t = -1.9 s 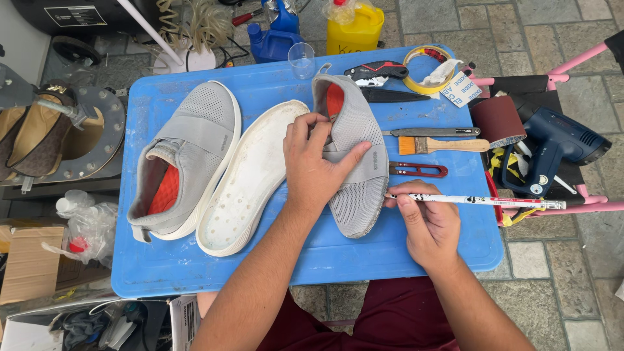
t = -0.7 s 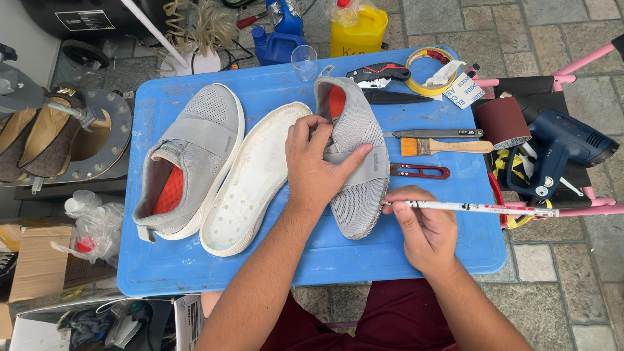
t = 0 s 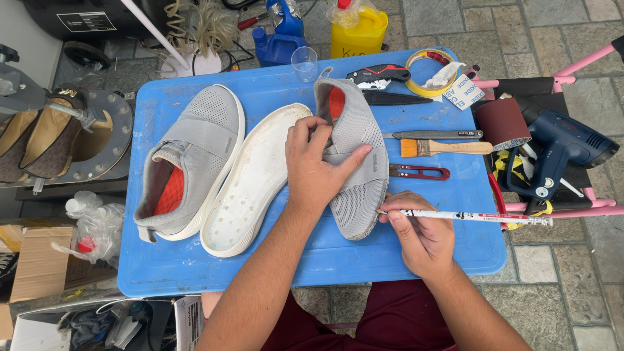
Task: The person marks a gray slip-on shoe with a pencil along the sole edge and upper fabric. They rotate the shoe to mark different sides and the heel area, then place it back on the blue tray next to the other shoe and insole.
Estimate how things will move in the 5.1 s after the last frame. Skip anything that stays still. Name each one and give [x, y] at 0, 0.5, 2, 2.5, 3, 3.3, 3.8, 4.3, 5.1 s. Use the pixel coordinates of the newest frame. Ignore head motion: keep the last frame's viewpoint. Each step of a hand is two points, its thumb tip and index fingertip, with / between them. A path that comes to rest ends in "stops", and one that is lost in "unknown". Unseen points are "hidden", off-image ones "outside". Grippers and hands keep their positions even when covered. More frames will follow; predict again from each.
gray slip-on shoe upper without sole: [359, 158] [359, 158] [358, 157] [357, 157] [357, 157] [357, 157] [354, 153] [355, 208] [246, 281]
white patterned pencil: [465, 216] [462, 220] [445, 261] [446, 266] [445, 266] [441, 272] [431, 235] [421, 250] [358, 252]
left hand: [369, 152]/[336, 134] [368, 152]/[335, 132] [368, 151]/[334, 133] [368, 150]/[334, 133] [368, 150]/[334, 133] [362, 145]/[335, 135] [326, 133]/[339, 138] [339, 187]/[342, 188] [245, 243]/[247, 249]
right hand: [393, 213]/[386, 206] [389, 217]/[382, 210] [382, 234]/[388, 227] [378, 240]/[384, 234] [376, 240]/[383, 236] [372, 248]/[380, 243] [398, 209]/[414, 193] [388, 226]/[415, 199] [327, 225]/[334, 219]

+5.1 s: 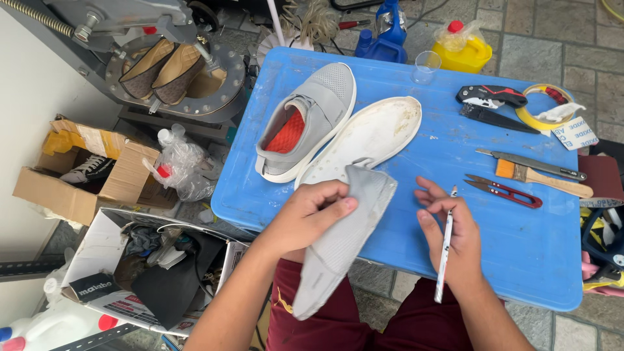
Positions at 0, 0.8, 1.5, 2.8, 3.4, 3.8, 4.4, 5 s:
gray slip-on shoe upper without sole: [343, 237] [335, 178] [370, 194] [445, 185] [438, 184] [430, 178] [429, 180] [428, 183]
white detached shoe sole: [363, 141] [349, 206] [386, 228] [457, 217] [460, 213] [468, 195] stops
white patterned pencil: [446, 246] [408, 163] [428, 292] [519, 217] [481, 225] [483, 206] [482, 212] [473, 224]
left hand: [354, 203]/[348, 210] [370, 153]/[364, 149] [405, 190]/[409, 177] [441, 214]/[455, 145] [445, 215]/[446, 149] [429, 230]/[426, 148] [438, 200]/[427, 157] [452, 167]/[455, 146]
right hand: [420, 213]/[429, 209] [382, 137]/[386, 123] [398, 286]/[440, 264] [502, 190]/[503, 186] [487, 196]/[470, 189] [488, 178]/[468, 171] [484, 180]/[465, 172] [473, 189]/[467, 181]

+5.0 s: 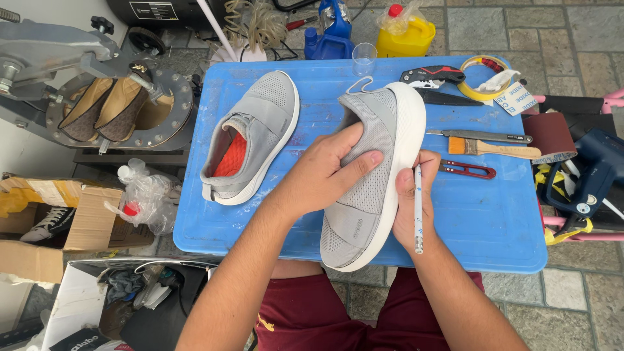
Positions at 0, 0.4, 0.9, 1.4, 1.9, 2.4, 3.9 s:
gray slip-on shoe upper without sole: [366, 175] [366, 177] [367, 176] [366, 176] [388, 171] [377, 170] [380, 192]
white detached shoe sole: [395, 180] [394, 182] [394, 180] [393, 181] [412, 189] [393, 193] [384, 217]
white patterned pencil: [418, 207] [422, 204] [425, 194] [419, 195] [435, 216] [489, 211] [515, 226]
left hand: [378, 158]/[381, 136] [374, 220]/[381, 135] [369, 238]/[362, 126] [382, 212]/[365, 133] [381, 244]/[339, 177] [328, 223]/[349, 200] [394, 214]/[418, 189]
right hand: [409, 173]/[407, 165] [412, 168]/[404, 161] [413, 160]/[404, 155] [413, 163]/[406, 159] [430, 186]/[429, 182] [478, 181]/[494, 175] [503, 178]/[495, 162]

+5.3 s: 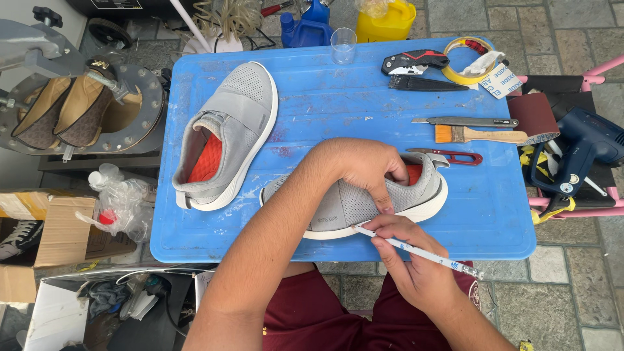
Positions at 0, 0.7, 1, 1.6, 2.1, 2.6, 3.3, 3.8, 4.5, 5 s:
white patterned pencil: [417, 252] [422, 259] [428, 265] [474, 258] [428, 261] [413, 264] [464, 262] [416, 267] [528, 270] [458, 211]
left hand: [385, 219]/[404, 190] [388, 219]/[403, 192] [392, 215]/[402, 193] [398, 212]/[399, 198] [398, 212]/[400, 197] [396, 213]/[393, 199] [397, 211]/[399, 197] [397, 211]/[399, 198] [399, 208]/[400, 195] [393, 195]/[375, 185]
right hand: [376, 244]/[382, 233] [380, 246]/[386, 237] [391, 243]/[401, 235] [424, 232]/[434, 226] [392, 240]/[400, 233] [377, 249]/[383, 240] [419, 236]/[430, 231] [376, 251]/[382, 242] [484, 235]/[491, 228] [417, 203]/[449, 188]

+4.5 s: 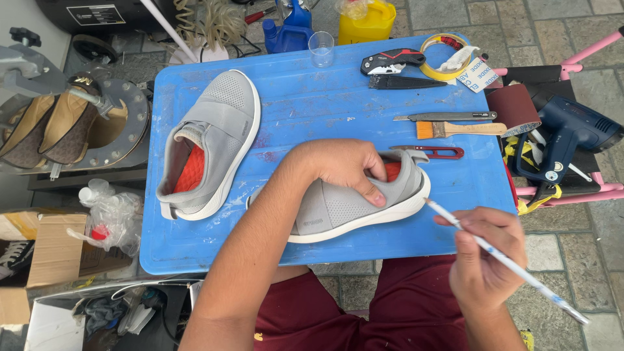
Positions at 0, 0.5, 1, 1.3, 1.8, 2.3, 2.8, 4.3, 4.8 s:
gray slip-on shoe upper without sole: [339, 202] [337, 200] [328, 182] [331, 185] [334, 184] [338, 180] [335, 182] [347, 214] [350, 203]
white detached shoe sole: [342, 228] [350, 222] [353, 211] [354, 214] [352, 216] [352, 216] [352, 216] [352, 216] [341, 244]
white patterned pencil: [507, 261] [439, 206] [440, 204] [440, 202] [444, 260] [420, 241] [413, 250] [435, 205] [445, 194]
left hand: [382, 206]/[384, 193] [373, 194]/[357, 185] [361, 164]/[360, 161] [366, 164]/[366, 163] [369, 155]/[370, 155] [373, 150]/[377, 151] [373, 153]/[378, 152] [395, 203]/[392, 186] [251, 238]/[254, 226]
right hand: [464, 229]/[470, 221] [399, 200]/[430, 184] [404, 202]/[432, 187] [406, 197]/[432, 184] [437, 241]/[422, 208] [367, 222]/[365, 210] [358, 222]/[360, 211] [398, 181]/[434, 160] [406, 165]/[440, 159]

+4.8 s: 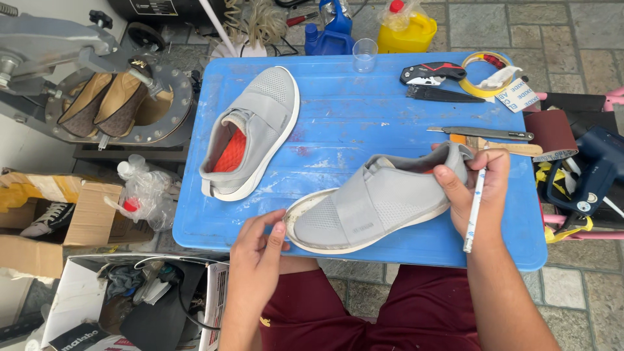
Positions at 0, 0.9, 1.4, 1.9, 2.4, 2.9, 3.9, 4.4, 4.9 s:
gray slip-on shoe upper without sole: [378, 202] [377, 210] [378, 206] [381, 208] [398, 196] [369, 194] [370, 203] [401, 180] [379, 173]
white detached shoe sole: [369, 238] [327, 245] [327, 245] [327, 245] [327, 245] [358, 234] [362, 241] [385, 208] [360, 198]
white patterned pencil: [476, 203] [492, 224] [487, 225] [496, 219] [511, 215] [484, 219] [472, 233] [491, 244] [465, 240]
left hand: [282, 223]/[284, 213] [290, 230]/[286, 220] [309, 241]/[293, 219] [320, 238]/[299, 210] [318, 230]/[300, 201] [302, 242]/[279, 190] [295, 218]/[281, 183] [353, 188]/[324, 152] [371, 217]/[338, 175]
right hand: [439, 170]/[474, 169] [457, 210]/[488, 183] [450, 212]/[485, 188] [459, 196]/[492, 184] [510, 185]/[507, 176] [445, 196]/[485, 186] [429, 229]/[470, 198] [463, 223]/[494, 211] [441, 233]/[441, 191]

